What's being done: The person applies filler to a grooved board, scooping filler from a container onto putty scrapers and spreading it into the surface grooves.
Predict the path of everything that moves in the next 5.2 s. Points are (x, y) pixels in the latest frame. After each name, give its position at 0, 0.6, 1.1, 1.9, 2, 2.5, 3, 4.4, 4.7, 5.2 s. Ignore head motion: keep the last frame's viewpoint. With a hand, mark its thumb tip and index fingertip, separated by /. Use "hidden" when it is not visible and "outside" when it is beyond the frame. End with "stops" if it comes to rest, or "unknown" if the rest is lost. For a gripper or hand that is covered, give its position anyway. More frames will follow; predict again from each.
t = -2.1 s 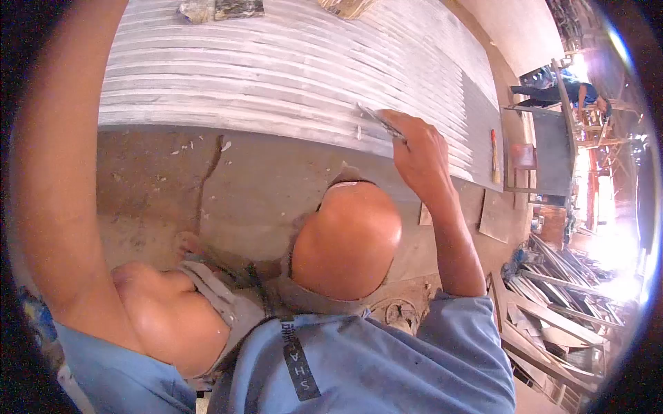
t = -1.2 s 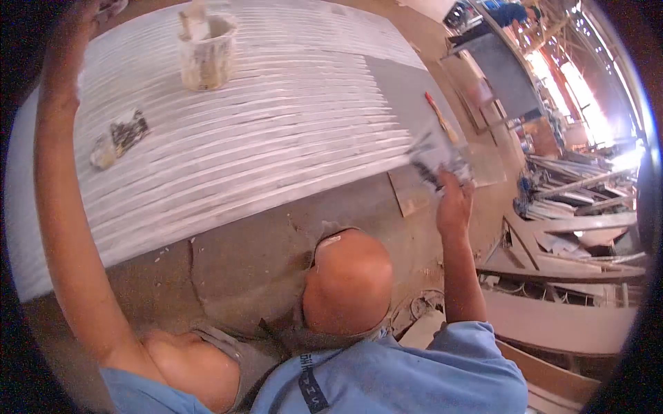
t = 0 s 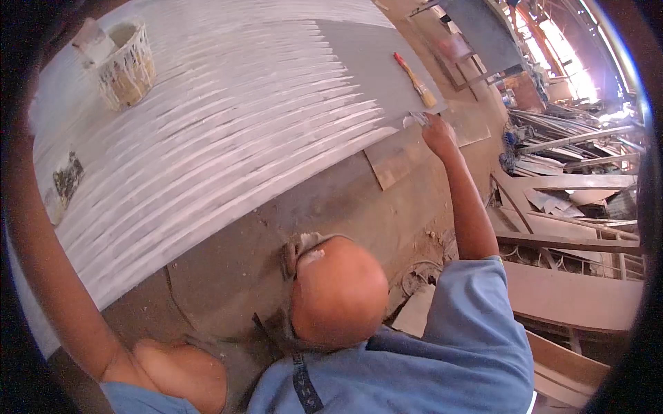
filler-stained flat metal scraper: (421, 119) (383, 155) (429, 177) (455, 115) (454, 116) (441, 128) (445, 108) (439, 113) (431, 124) (448, 112)
paintbrush with red-tipped handle: (416, 81) (416, 81) (416, 81) (418, 87) (412, 80) (363, 51) stops
right hand: (424, 128)/(420, 113) (396, 169)/(390, 157) (440, 185)/(433, 171) (454, 123)/(458, 113) (452, 125)/(458, 112) (445, 143)/(447, 123) (452, 115)/(445, 107) (442, 124)/(438, 110) (431, 138)/(434, 119) (449, 110)/(449, 108)

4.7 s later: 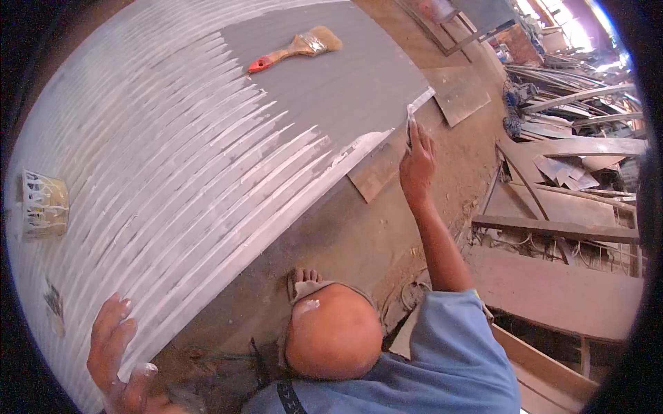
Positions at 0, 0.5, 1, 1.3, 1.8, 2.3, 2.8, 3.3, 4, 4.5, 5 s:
filler-stained flat metal scraper: (411, 129) (436, 99) (398, 124) (361, 156) (371, 161) (341, 176) (372, 166) (369, 165) (356, 177) (73, 153) (67, 172)
left hand: (145, 365)/(126, 315) (142, 356)/(122, 312) (136, 389)/(124, 356) (135, 402)/(123, 367) (170, 403)/(153, 361) (186, 378)/(172, 337) (188, 382)/(179, 340) (187, 383)/(176, 342) (184, 388)/(169, 350) outside/(260, 394) outside
right hand: (414, 148)/(415, 122) (437, 97)/(438, 92) (407, 132)/(399, 117) (373, 171)/(361, 148) (397, 181)/(363, 147) (370, 188)/(336, 165) (401, 173)/(364, 152) (403, 168)/(361, 151) (381, 179)/(343, 164) (83, 147)/(72, 148) (72, 169)/(69, 164)

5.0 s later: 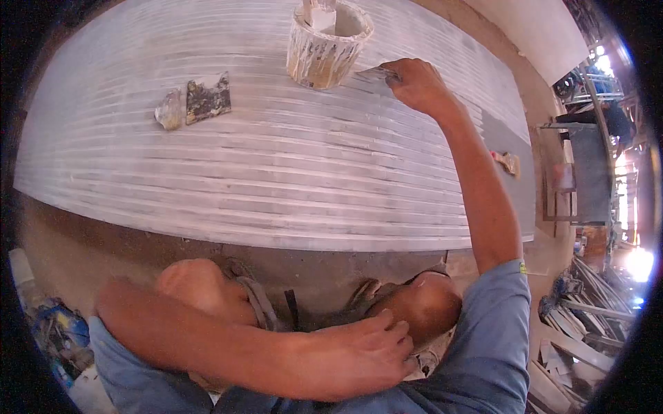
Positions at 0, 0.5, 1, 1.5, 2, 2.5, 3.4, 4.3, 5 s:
filler-stained flat metal scraper: (379, 72) (374, 100) (371, 126) (362, 139) (377, 137) (352, 140) (540, 204) (526, 212) (535, 207)
left hand: (375, 377)/(398, 362) (379, 378)/(400, 358) (375, 378)/(392, 360) (374, 380)/(396, 357) (383, 365)/(386, 355) (389, 363)/(389, 350) (488, 210)/(500, 188) (425, 28)/outside (325, 14)/(299, 14)
right hand: (396, 81)/(382, 70) (390, 109)/(374, 99) (386, 135)/(370, 119) (386, 157)/(369, 140) (388, 149)/(370, 134) (372, 150)/(353, 134) (548, 214)/(545, 203) (534, 219)/(525, 210) (545, 215)/(536, 204)

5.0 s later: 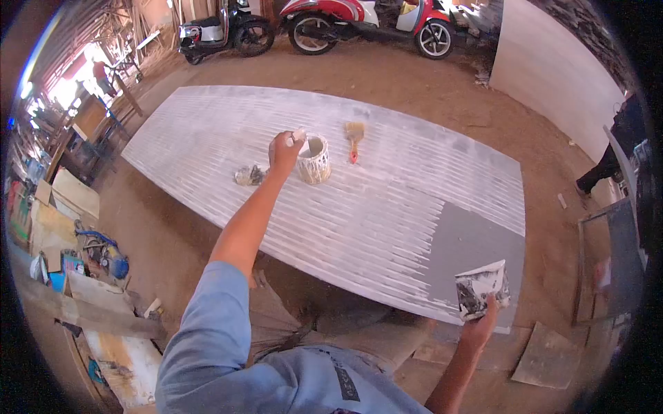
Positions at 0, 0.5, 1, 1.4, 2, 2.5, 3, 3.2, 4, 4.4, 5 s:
filler-stained flat metal scraper: (482, 289) (477, 286) (477, 286) (472, 283) (377, 232) (308, 205) (301, 202) (307, 204) (446, 219) (465, 219) (454, 222)
flat wooden stirring stick: (299, 140) (300, 141) (300, 163) (284, 164) (289, 179) (241, 154) (254, 175) (269, 189) (302, 180) (295, 177) (295, 177)
left hand: (302, 139)/(294, 138) (299, 131)/(294, 133) (297, 150)/(292, 152) (288, 160)/(281, 155) (285, 169)/(280, 173) (225, 139)/(227, 140) (244, 169)/(242, 154) (266, 189)/(261, 171) (299, 180)/(290, 166) (245, 186)/(236, 165) (228, 210)/(225, 197)
right hand: (491, 296)/(488, 287) (489, 291)/(487, 282) (489, 291)/(490, 282) (485, 289)/(485, 280) (394, 231)/(393, 223) (319, 201)/(317, 200) (309, 203)/(309, 191) (310, 210)/(309, 199) (457, 231)/(456, 219) (473, 233)/(465, 215) (463, 236)/(455, 220)

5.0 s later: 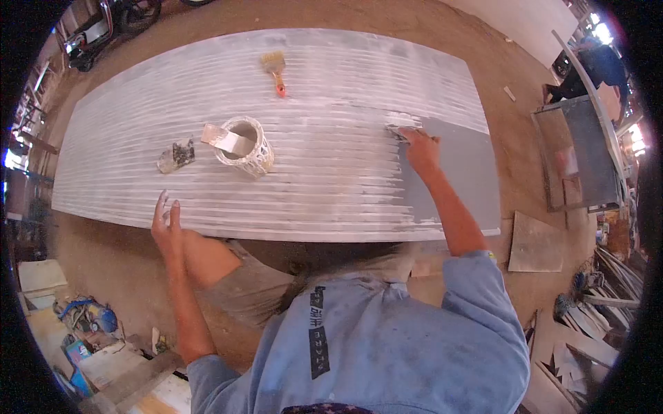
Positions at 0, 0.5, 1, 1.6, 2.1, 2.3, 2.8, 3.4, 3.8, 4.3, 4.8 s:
filler-stained flat metal scraper: (401, 132) (403, 163) (405, 194) (414, 225) (414, 124) (414, 125) (418, 153) (424, 198) (427, 229) (444, 215) (411, 128)
left hand: (173, 203)/(164, 191) (176, 202)/(170, 191) (183, 179)/(179, 169) (177, 191)/(173, 181) (193, 204)/(186, 192) (194, 203)/(189, 192) (270, 242)/(284, 195) (376, 378)/(529, 375) (320, 374)/(428, 360) (257, 248)/(258, 226) (212, 220)/(209, 209)
right hand: (414, 144)/(402, 130) (416, 178)/(403, 160) (415, 210)/(404, 192) (427, 240)/(417, 220) (428, 137)/(420, 119) (426, 138)/(418, 122) (432, 168)/(421, 151) (435, 215)/(425, 195) (438, 247)/(429, 225) (454, 234)/(448, 213) (421, 137)/(414, 129)

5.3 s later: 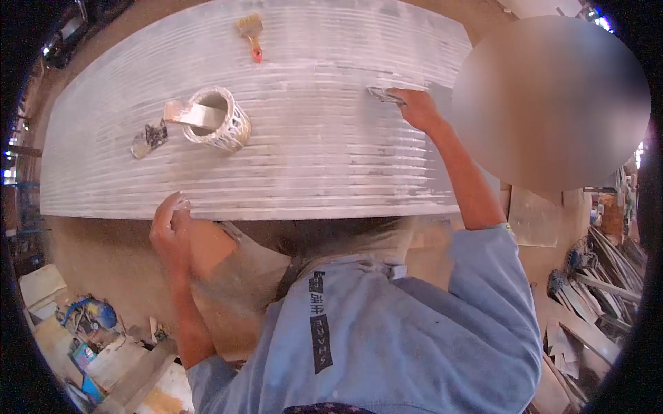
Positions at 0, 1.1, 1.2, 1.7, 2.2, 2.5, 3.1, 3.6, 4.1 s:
filler-stained flat metal scraper: (384, 95) (395, 173) (394, 181) (405, 221) (426, 93) (419, 87) (422, 127) (426, 180) (431, 220)
left hand: (183, 205)/(178, 196) (186, 207)/(180, 198) (187, 208)/(182, 199) (187, 212)/(183, 201) (193, 212)/(187, 204) (193, 204)/(187, 196) (193, 207)/(187, 199) (197, 207)/(188, 198) (209, 201)/(201, 190)
right hand: (401, 101)/(386, 91) (417, 186)/(401, 166) (418, 196)/(403, 175) (425, 233)/(411, 213) (440, 103)/(429, 87) (437, 98)/(426, 85) (442, 140)/(428, 122) (442, 193)/(433, 173) (450, 236)/(438, 213)

